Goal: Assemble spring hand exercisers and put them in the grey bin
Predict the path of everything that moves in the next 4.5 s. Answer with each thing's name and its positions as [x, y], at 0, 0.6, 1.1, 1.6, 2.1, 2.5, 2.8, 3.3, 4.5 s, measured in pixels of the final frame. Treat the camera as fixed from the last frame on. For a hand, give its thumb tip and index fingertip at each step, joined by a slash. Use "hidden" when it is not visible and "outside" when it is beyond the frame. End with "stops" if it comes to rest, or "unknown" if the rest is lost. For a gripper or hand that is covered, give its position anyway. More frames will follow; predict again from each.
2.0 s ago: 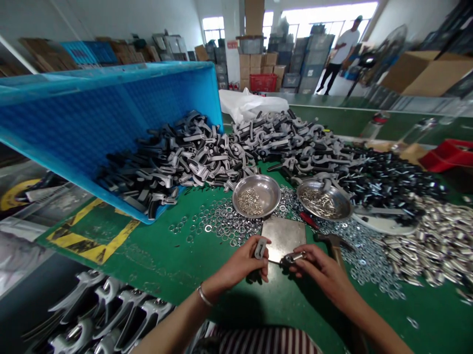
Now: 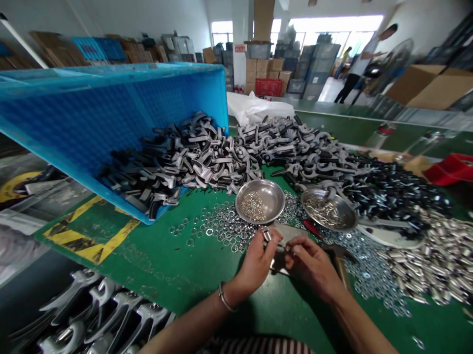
grey and black exerciser handle with adjustment slot: [277, 256] [281, 260] [283, 266] [294, 274] [288, 260] [283, 259] [292, 266] [287, 273] [286, 270]
silver coil spring: [267, 237] [270, 245] [276, 242] [291, 250] [279, 235] [271, 240] [283, 247] [281, 254] [280, 254]
adjustment screw with black knob: hidden hidden hidden hidden [344, 236] [298, 263] [302, 268] [292, 279] hidden
left hand: [277, 238]/[280, 240] [281, 247]/[283, 249] [288, 244]/[291, 253] [307, 255]/[304, 267] [291, 237]/[294, 246] [283, 243]/[288, 252] [292, 252]/[292, 257] [290, 262]/[288, 265] [288, 257]/[290, 257]
right hand: [294, 243]/[291, 243] [290, 267]/[288, 259] [347, 255]/[336, 245] [368, 203]/[370, 197] [361, 230]/[358, 223] [302, 271]/[300, 263] [304, 278]/[300, 273] [297, 268]/[297, 317] [290, 273]/[289, 288]

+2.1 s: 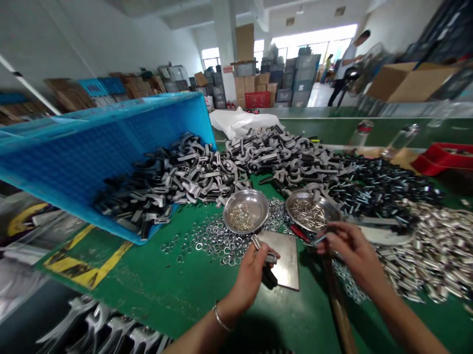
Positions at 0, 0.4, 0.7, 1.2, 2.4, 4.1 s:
grey and black exerciser handle with adjustment slot: [269, 267] [264, 267] [270, 273] [267, 281] [267, 278] [274, 255]
silver coil spring: [256, 243] [247, 249] [257, 255] [258, 262] [258, 263] hidden
adjustment screw with black knob: [321, 238] [278, 270] [280, 275] [272, 287] hidden [277, 266]
left hand: [266, 244]/[273, 253] [257, 251]/[265, 259] [265, 259]/[267, 264] [264, 269]/[264, 273] [264, 265]/[267, 264] [311, 212]/[306, 219]
right hand: [331, 230]/[330, 223] [277, 278]/[276, 269] [277, 285]/[274, 279] [273, 274]/[273, 326] [266, 281]/[269, 296] [339, 311]/[335, 297]

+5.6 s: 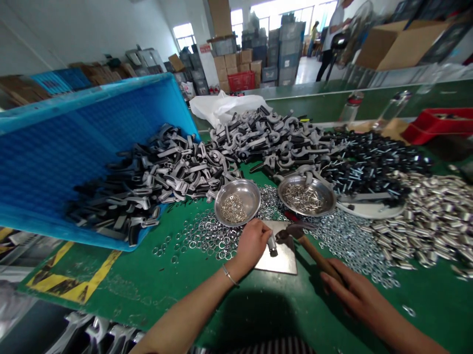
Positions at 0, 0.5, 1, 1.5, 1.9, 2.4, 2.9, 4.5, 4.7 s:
grey and black exerciser handle with adjustment slot: [271, 245] [271, 246] [268, 245] [266, 235] [273, 239] [272, 292] [274, 292] [275, 250] [275, 250]
grey and black hooked exerciser handle: hidden hidden hidden hidden [248, 178] [252, 274] [260, 266] [263, 263] [263, 263]
silver coil spring: hidden hidden hidden [287, 237] [290, 229] [270, 250] [276, 260] [277, 237] [277, 237]
claw hammer with wooden handle: [318, 259] [303, 251] [304, 241] [309, 249] [313, 256] [318, 266] stops
left hand: [271, 230]/[270, 234] [277, 259]/[266, 221] [267, 212]/[264, 192] [266, 164]/[266, 162] [255, 177]/[259, 176] [253, 257]/[261, 264] [263, 271]/[263, 262] [296, 191]/[298, 192] [299, 193]/[302, 193]
right hand: [321, 275]/[317, 274] [314, 265]/[310, 262] [288, 245]/[277, 235] [285, 233]/[282, 229] [283, 225]/[278, 230] [263, 260]/[268, 266] [269, 271]/[271, 278] [304, 195]/[300, 195] [305, 194]/[301, 195]

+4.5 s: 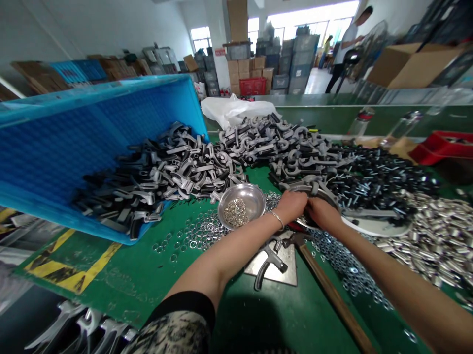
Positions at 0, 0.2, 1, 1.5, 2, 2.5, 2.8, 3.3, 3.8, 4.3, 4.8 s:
grey and black exerciser handle with adjustment slot: [276, 259] [276, 259] [277, 259] [278, 263] [277, 265] [276, 264] [284, 269] [277, 268] stops
grey and black hooked exerciser handle: [262, 270] [262, 270] [263, 269] [261, 273] hidden hidden hidden [257, 262] [260, 256] stops
silver coil spring: [278, 245] [278, 245] [279, 244] [279, 246] [280, 248] [280, 248] [276, 245] [271, 239] [267, 239] stops
claw hammer with wooden handle: [325, 282] [325, 282] [325, 282] [325, 282] [325, 282] [312, 266] [302, 271] [330, 290] stops
small red-handled tool: [297, 227] [297, 227] [297, 227] [297, 227] [297, 227] [297, 227] [297, 227] [297, 227] [307, 227] [285, 235] [268, 225]
left hand: [302, 201]/[303, 202] [304, 203]/[307, 204] [269, 245]/[265, 248] [273, 252]/[271, 253] [271, 267]/[272, 250] [271, 267]/[274, 253] [270, 269]/[261, 234] [263, 251]/[259, 227] [263, 266]/[264, 247] stops
right hand: [308, 206]/[305, 205] [310, 204]/[306, 205] [296, 268]/[291, 271] [282, 236]/[283, 241] [294, 252]/[294, 242] [307, 264]/[304, 259] [295, 270]/[292, 266] [315, 251]/[312, 248] [298, 236]/[303, 233] [278, 235]/[281, 236] [261, 232]/[264, 232]

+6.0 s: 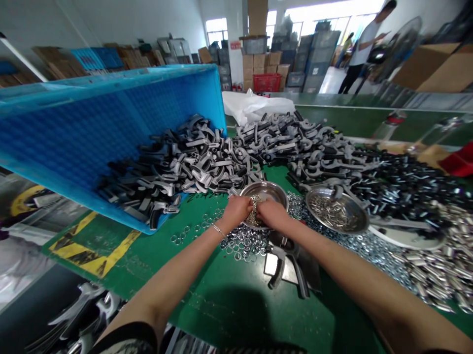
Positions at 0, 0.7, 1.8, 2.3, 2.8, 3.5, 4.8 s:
grey and black exerciser handle with adjustment slot: [299, 271] [299, 270] [296, 273] [293, 275] [286, 272] [297, 277] [300, 284]
grey and black hooked exerciser handle: [279, 267] [278, 267] [278, 264] [275, 260] [273, 254] [281, 259] [285, 257]
silver coil spring: hidden hidden [286, 242] [291, 243] [297, 247] [292, 245] [297, 253]
claw hammer with wooden handle: [365, 300] [365, 300] [365, 300] [365, 300] [365, 300] [365, 300] [389, 314]
left hand: [251, 205]/[251, 206] [287, 248]/[284, 249] [257, 214]/[262, 212] [248, 206]/[250, 207] [248, 205]/[249, 206] [276, 276]/[279, 273] [284, 277]/[296, 267]
right hand: [253, 215]/[254, 209] [310, 236]/[306, 241] [297, 262]/[287, 253] [315, 275]/[291, 256] [314, 275]/[291, 255] [320, 275]/[292, 256] [390, 331]/[382, 311]

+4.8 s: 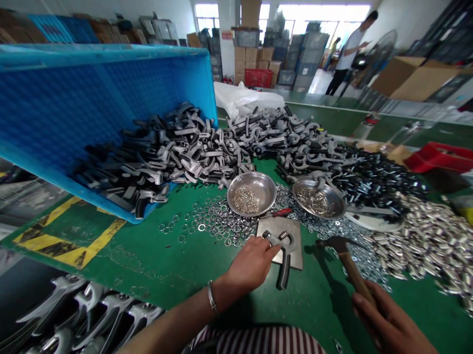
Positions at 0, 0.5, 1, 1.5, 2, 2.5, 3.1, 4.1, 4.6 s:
grey and black exerciser handle with adjustment slot: [285, 265] [286, 266] [288, 265] [289, 267] [287, 266] [286, 266] [288, 268] [208, 263] [167, 260]
grey and black hooked exerciser handle: [272, 242] [279, 245] [271, 253] [272, 255] [268, 257] [267, 258] hidden hidden [171, 243]
claw hammer with wooden handle: [356, 279] [328, 274] [350, 269] [340, 260] [340, 267] [341, 267] [350, 264] hidden hidden
left hand: [271, 258]/[282, 249] [280, 256]/[284, 250] [273, 239]/[273, 240] [288, 231]/[288, 236] [291, 232]/[289, 235] [292, 233]/[289, 235] [291, 246]/[287, 231] unknown
right hand: [357, 294]/[352, 281] [330, 287]/[322, 278] [347, 285]/[333, 262] [341, 270]/[329, 262] [340, 278]/[329, 269] [341, 276]/[327, 272] [354, 276]/[338, 266] unknown

